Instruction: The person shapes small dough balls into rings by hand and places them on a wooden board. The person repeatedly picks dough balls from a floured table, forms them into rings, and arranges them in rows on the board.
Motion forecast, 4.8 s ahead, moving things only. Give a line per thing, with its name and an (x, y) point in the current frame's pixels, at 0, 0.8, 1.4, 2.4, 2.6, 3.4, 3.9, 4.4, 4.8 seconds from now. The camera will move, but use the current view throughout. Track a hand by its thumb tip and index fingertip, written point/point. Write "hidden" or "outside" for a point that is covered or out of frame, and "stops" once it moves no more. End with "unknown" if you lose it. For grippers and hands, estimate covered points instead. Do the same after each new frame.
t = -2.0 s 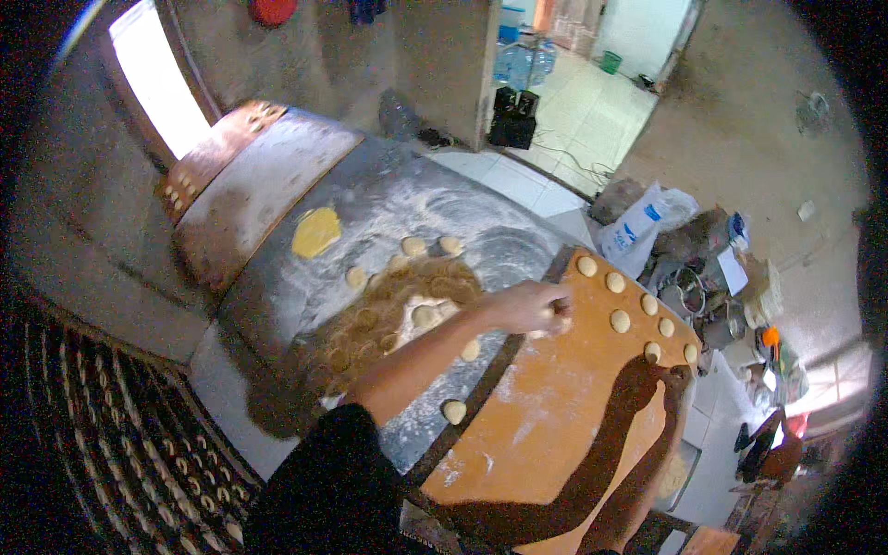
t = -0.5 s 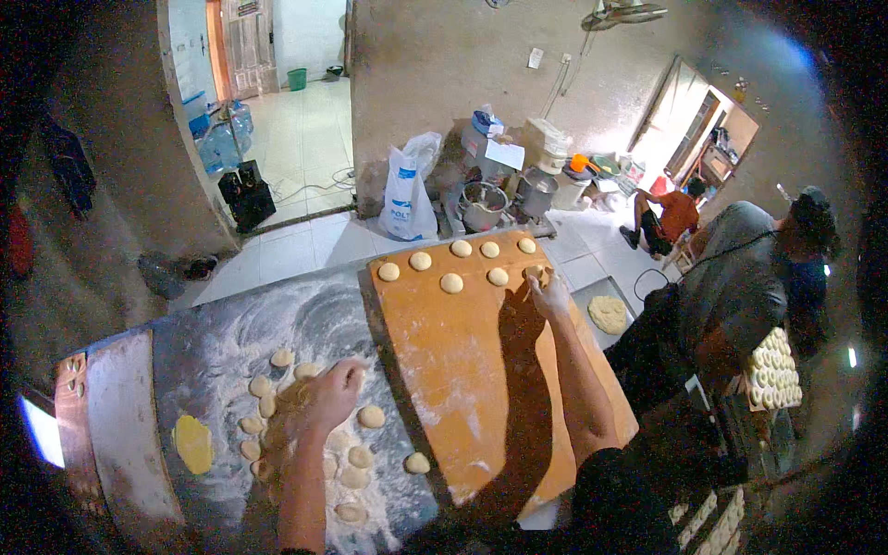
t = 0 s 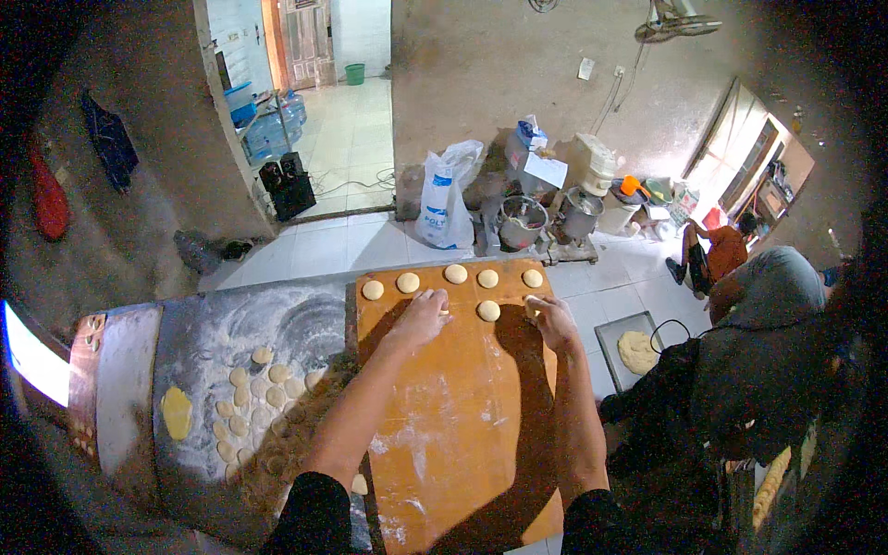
dough ball: (533, 308) (307, 428) hidden hidden hidden hidden hidden hidden hidden
dough ball: (443, 314) (221, 483) hidden hidden hidden hidden hidden hidden hidden
dough ball: (372, 289) (372, 289) (372, 289) (376, 291) (379, 279) (263, 396) (213, 453) hidden hidden
dough ball: (487, 277) (487, 277) (487, 277) (487, 277) (488, 276) (298, 386) (246, 413) (265, 430) hidden
left hand: (452, 318)/(442, 303) (234, 484)/(230, 478) (268, 513)/(270, 503) (384, 298)/(376, 282) (395, 277)/(387, 264) (288, 405)/(284, 392) (226, 452)/(224, 442) (239, 482)/(243, 472) (237, 480)/(238, 470)
right hand: (529, 298)/(523, 298) (306, 432)/(303, 422) (233, 477)/(233, 469) (494, 290)/(500, 290) (480, 271)/(492, 268) (326, 368)/(333, 365) (270, 406)/(275, 391) (290, 428)/(294, 415) (291, 424)/(299, 414)

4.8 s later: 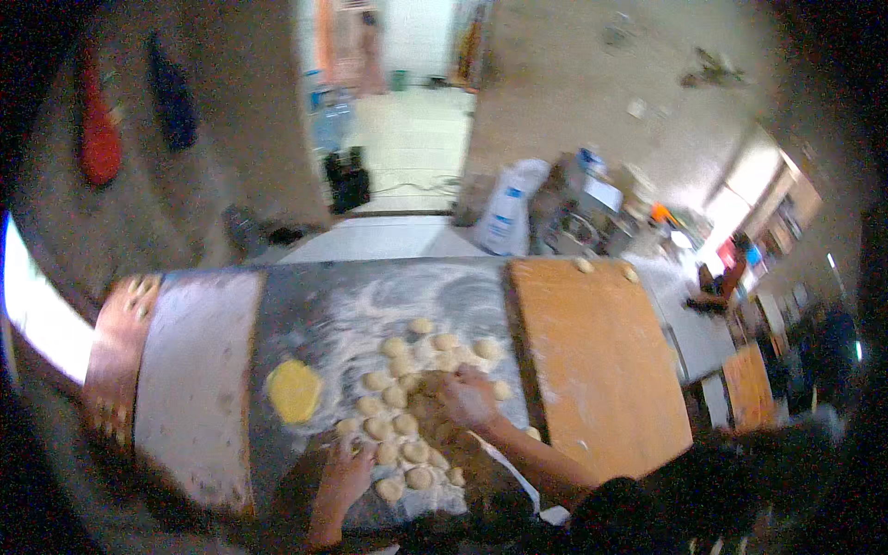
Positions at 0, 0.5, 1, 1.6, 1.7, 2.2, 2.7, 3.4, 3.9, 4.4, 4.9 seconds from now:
orange wooden board: (599, 368) (599, 368) (599, 368) (599, 368) (599, 368) (599, 368) (600, 356) (608, 350) (622, 361) (623, 375) (721, 386)
dough ball: (584, 265) (584, 265) (581, 264) (397, 475) (367, 486) (329, 481) hidden hidden hidden hidden hidden
dough ball: (630, 273) (630, 273) (646, 299) (506, 364) (463, 362) hidden hidden hidden hidden hidden hidden
left hand: (368, 463)/(370, 451) (474, 373)/(463, 372) (581, 272)/(577, 263) (403, 472)/(390, 465) (370, 483)/(359, 474) (352, 481)/(346, 472) (556, 465)/(556, 447) (558, 471)/(566, 446) (546, 479)/(529, 476) (549, 473)/(528, 473) (579, 476)/(563, 448)
right hand: (442, 395)/(445, 385) (624, 300)/(628, 304) (646, 298)/(645, 294) (506, 365)/(503, 359) (461, 359)/(461, 352) (373, 357)/(375, 346) (610, 343)/(626, 328) (612, 272)/(619, 259) (638, 297)/(636, 286) (662, 420)/(662, 422) (740, 382)/(727, 369)

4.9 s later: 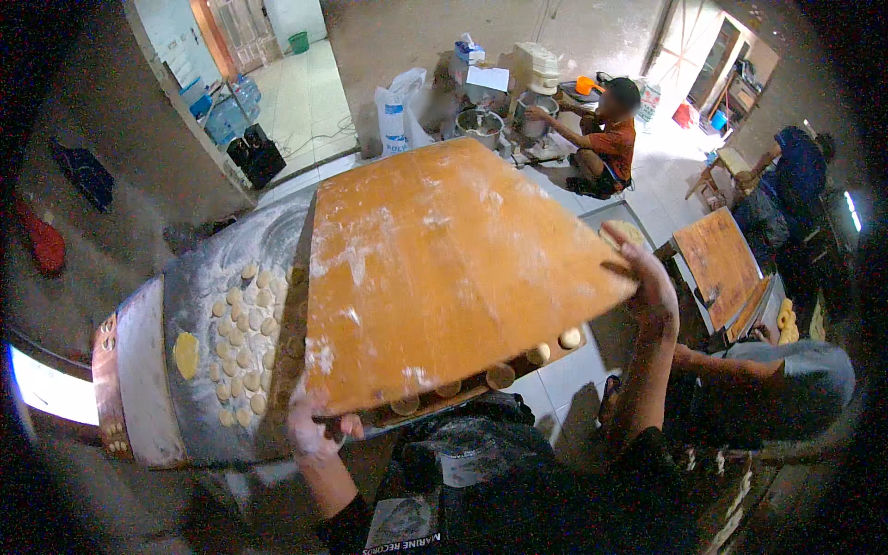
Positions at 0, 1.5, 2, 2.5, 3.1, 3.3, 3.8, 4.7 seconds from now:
orange wooden board: (444, 271) (685, 234) (716, 262) hidden hidden hidden (707, 261) (707, 261)
white floured board: (146, 375) (146, 375) (146, 375) (146, 375) (145, 386) (123, 396) (128, 363) (433, 270)
left hand: (316, 396)/(327, 364) (316, 245)/(317, 234) (278, 479)/(284, 476) (247, 483)/(247, 481) (177, 442)/(183, 448) (139, 433)/(146, 420) (192, 500)/(190, 483) (373, 387)/(380, 393)
right hand: (625, 255)/(608, 235) (669, 307)/(672, 300) (706, 287)/(711, 286) (591, 252)/(583, 246) (383, 420)/(373, 405) (230, 419)/(232, 405) (220, 378)/(213, 366) (566, 293)/(576, 294)

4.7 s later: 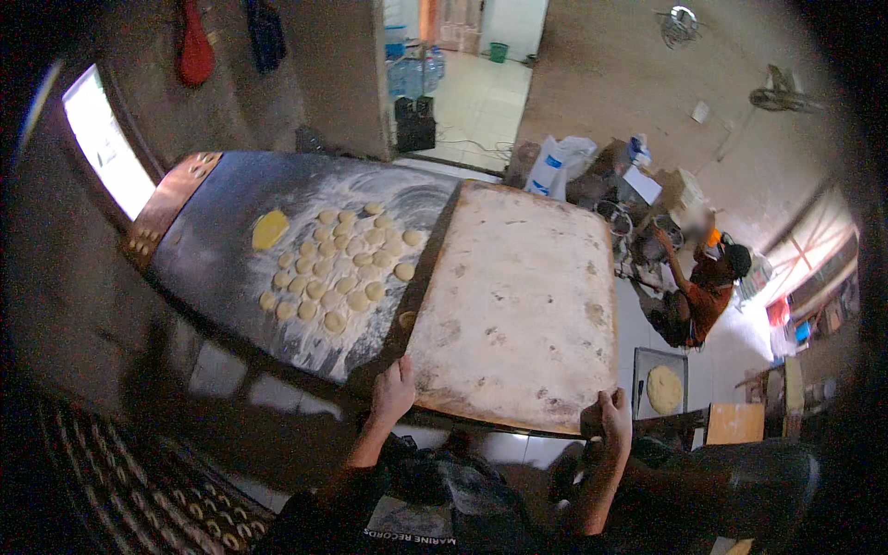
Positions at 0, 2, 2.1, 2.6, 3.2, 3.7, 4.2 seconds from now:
dough piece: (407, 321) (339, 326) (333, 326) (369, 339) (446, 362) (450, 372) (424, 373)
left hand: (406, 361)/(405, 371) (339, 337)/(342, 332) (344, 338)/(342, 323) (364, 331)/(365, 327) (439, 350)/(440, 344) (449, 353)/(446, 340) (415, 387)/(404, 348)
right hand: (601, 392)/(607, 399) (337, 332)/(350, 311) (357, 312)/(364, 282) (375, 337)/(406, 304) (448, 358)/(451, 345) (458, 345)/(459, 333) (434, 375)/(466, 342)

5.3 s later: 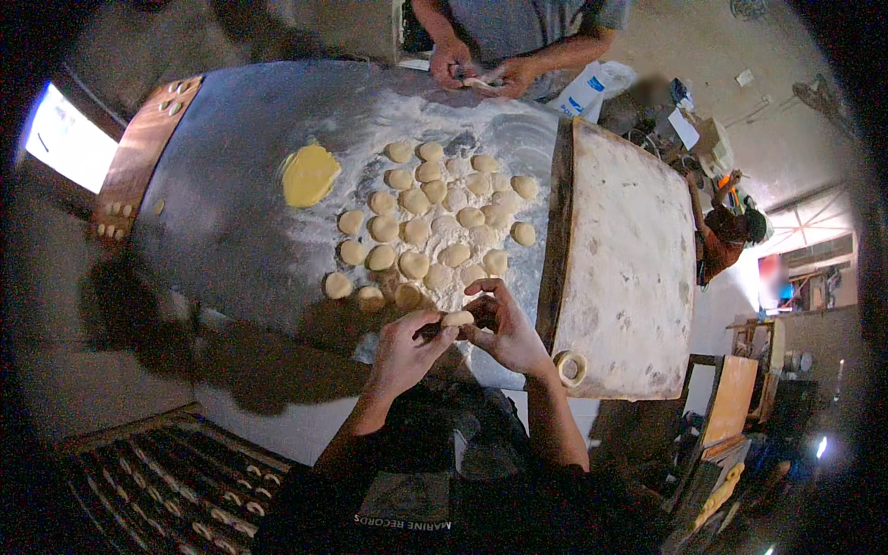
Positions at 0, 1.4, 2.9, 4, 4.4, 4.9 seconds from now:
dough piece: (570, 368) (570, 368) (570, 368) (574, 381) (586, 389) (589, 379)
dough piece: (457, 321) (600, 321) (573, 314) (580, 319) stops
left hand: (453, 330)/(441, 318) (583, 308)/(583, 299) (561, 313)/(549, 276) (573, 357)/(568, 350) (591, 374)/(594, 364) (591, 359)/(592, 350)
right hand: (463, 332)/(470, 292) (625, 311)/(599, 301) (574, 307)/(596, 275) (595, 369)/(583, 355) (614, 376)/(589, 344) (599, 363)/(586, 337)

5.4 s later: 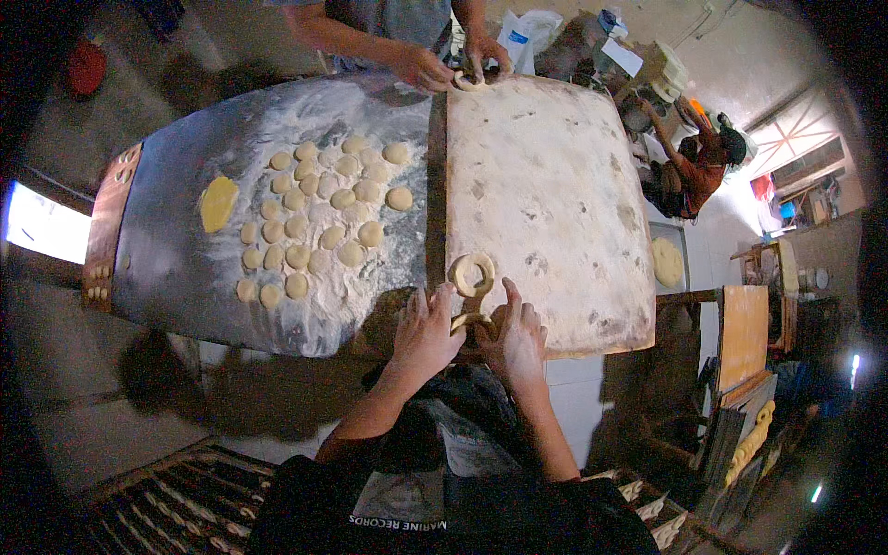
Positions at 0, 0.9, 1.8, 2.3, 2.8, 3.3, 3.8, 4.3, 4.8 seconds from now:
dough piece: (351, 254) (338, 277) (333, 272) (386, 271) (486, 312) (530, 335) (522, 327) (536, 333) (536, 333)
dough piece: (296, 286) (296, 286) (296, 286) (296, 286) (296, 286) (296, 286) (296, 286) (296, 286) (313, 274)
left hand: (460, 323)/(446, 282) (343, 290)/(330, 276) (336, 282)/(324, 262) (385, 273)/(382, 261) (486, 278)/(485, 269) (526, 284)/(506, 252) (511, 332)/(509, 288) (408, 315)/(389, 281) (334, 292)/(329, 282)
right hand: (486, 334)/(513, 282) (352, 271)/(362, 254) (340, 261)/(339, 246) (328, 263)/(360, 232) (500, 264)/(501, 253) (550, 299)/(585, 269) (526, 334)/(556, 285) (430, 279)/(429, 264) (330, 279)/(335, 257)

